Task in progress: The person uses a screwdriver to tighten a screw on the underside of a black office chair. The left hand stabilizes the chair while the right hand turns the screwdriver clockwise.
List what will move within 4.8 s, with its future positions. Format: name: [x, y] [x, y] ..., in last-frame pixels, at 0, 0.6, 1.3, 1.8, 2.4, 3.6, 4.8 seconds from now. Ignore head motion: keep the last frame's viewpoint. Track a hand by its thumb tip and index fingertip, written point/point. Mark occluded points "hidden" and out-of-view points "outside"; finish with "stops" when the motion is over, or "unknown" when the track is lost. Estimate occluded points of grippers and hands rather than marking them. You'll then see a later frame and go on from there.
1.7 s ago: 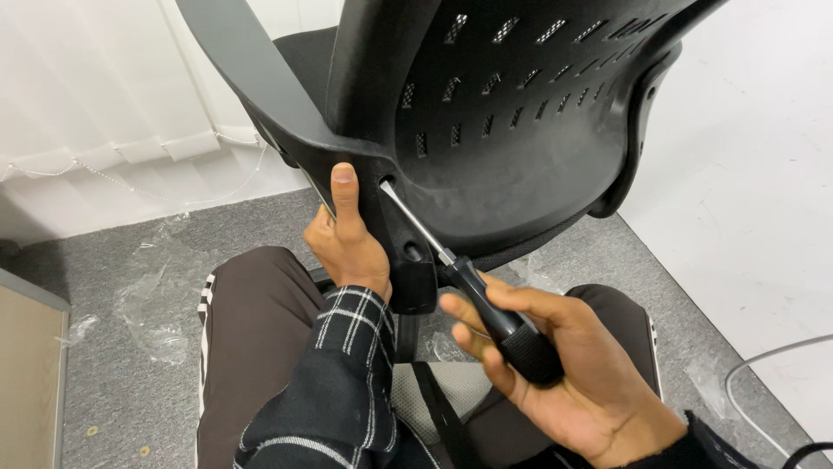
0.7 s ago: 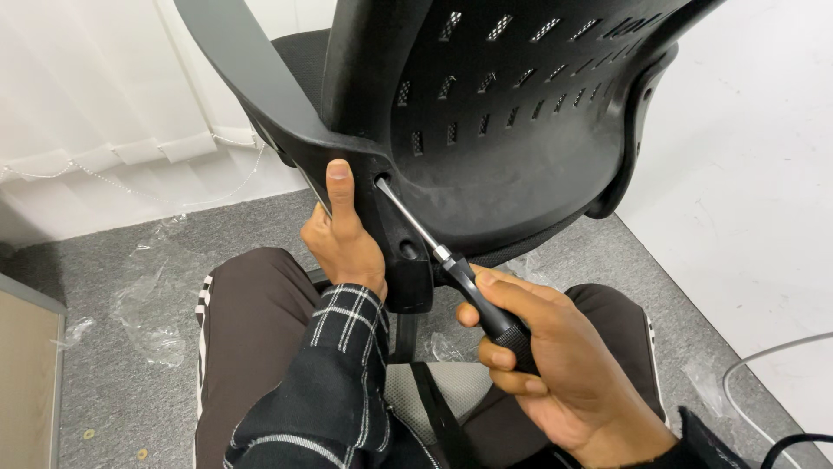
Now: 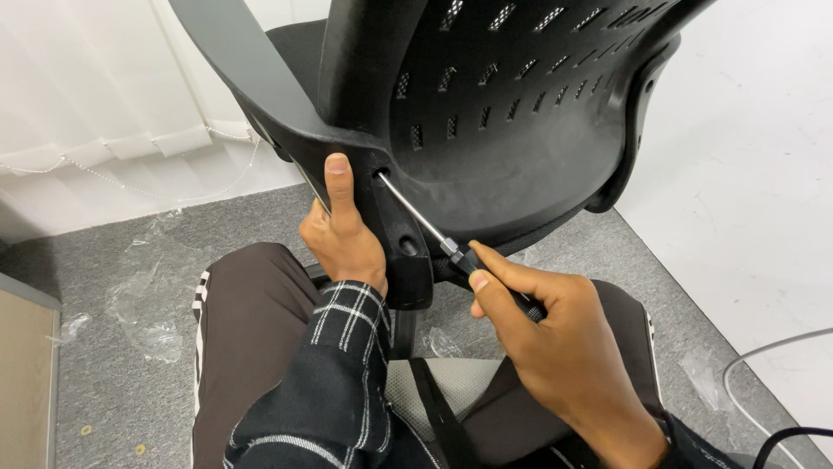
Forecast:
right hand: [482, 286]/[475, 254] [517, 265]/[473, 288] [485, 284]/[457, 313] [467, 290]/[470, 258] [490, 299]/[471, 302] [479, 305]/[482, 270] [503, 297]/[467, 275]

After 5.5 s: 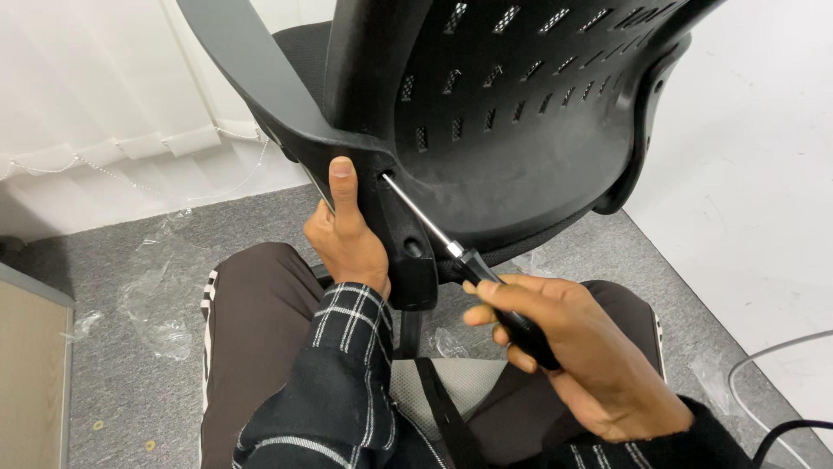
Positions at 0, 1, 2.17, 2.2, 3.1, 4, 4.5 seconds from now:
right hand: [484, 287]/[476, 317] [483, 312]/[499, 266] [480, 308]/[473, 286] [483, 303]/[469, 291] [474, 313]/[474, 275] [475, 310]/[462, 276] [474, 307]/[487, 266]

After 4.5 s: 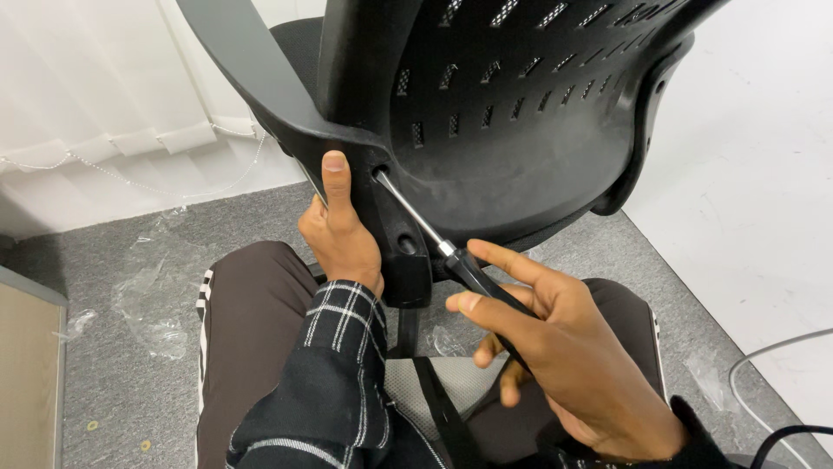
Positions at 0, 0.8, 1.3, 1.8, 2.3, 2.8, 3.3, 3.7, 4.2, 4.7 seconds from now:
black-handled screwdriver: [466, 268] [467, 270] [473, 263] [472, 267] [476, 254] [481, 260] [485, 253] [484, 248] [484, 249] [472, 270]
right hand: [472, 308]/[484, 266] [472, 322]/[483, 266] [517, 285]/[481, 269] [497, 291]/[479, 262] [489, 300]/[486, 256] [539, 285]/[501, 255] [532, 254]/[489, 261] [514, 266]/[489, 249] [500, 269]/[481, 239] [519, 288]/[489, 286]

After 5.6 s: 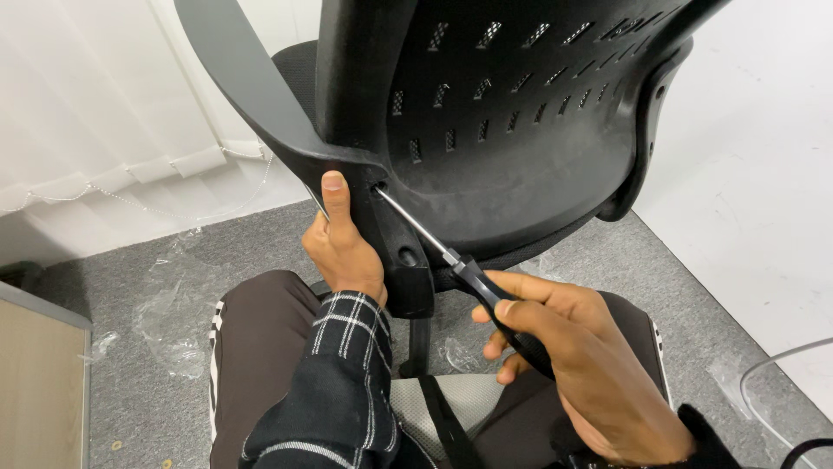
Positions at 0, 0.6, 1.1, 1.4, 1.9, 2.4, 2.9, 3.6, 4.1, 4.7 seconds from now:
right hand: [506, 303]/[480, 281] [515, 286]/[472, 283] [511, 302]/[478, 292] [507, 304]/[474, 292] [469, 331]/[478, 283] [473, 322]/[470, 286] [512, 291]/[482, 289] [493, 307]/[489, 272] [497, 304]/[505, 268] [498, 311]/[477, 284]

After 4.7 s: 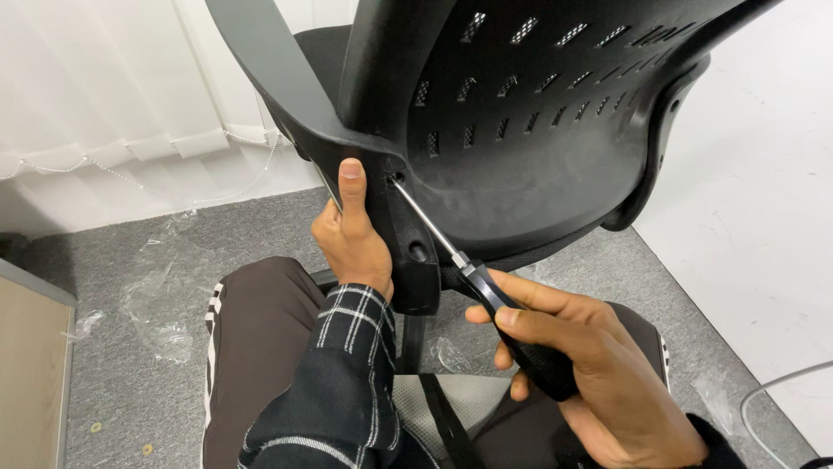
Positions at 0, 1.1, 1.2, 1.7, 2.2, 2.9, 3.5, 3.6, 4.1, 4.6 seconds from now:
right hand: [514, 311]/[489, 283] [501, 318]/[497, 281] [505, 317]/[496, 277] [518, 314]/[489, 289] [533, 286]/[478, 291] [498, 316]/[486, 283] [499, 318]/[487, 285] [495, 319]/[492, 279] [536, 300]/[485, 284] [495, 328]/[491, 272]

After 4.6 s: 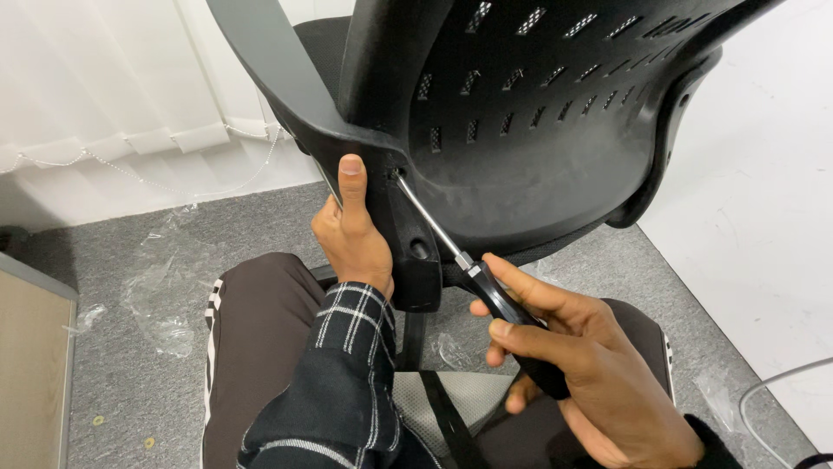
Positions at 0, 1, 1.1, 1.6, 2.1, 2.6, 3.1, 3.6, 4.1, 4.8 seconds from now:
right hand: [499, 326]/[494, 269] [499, 317]/[495, 278] [496, 321]/[502, 271] [525, 299]/[482, 300] [503, 320]/[492, 309] [504, 312]/[497, 276] [527, 299]/[492, 297] [495, 317]/[491, 276] [517, 312]/[501, 277] [526, 298]/[494, 290]

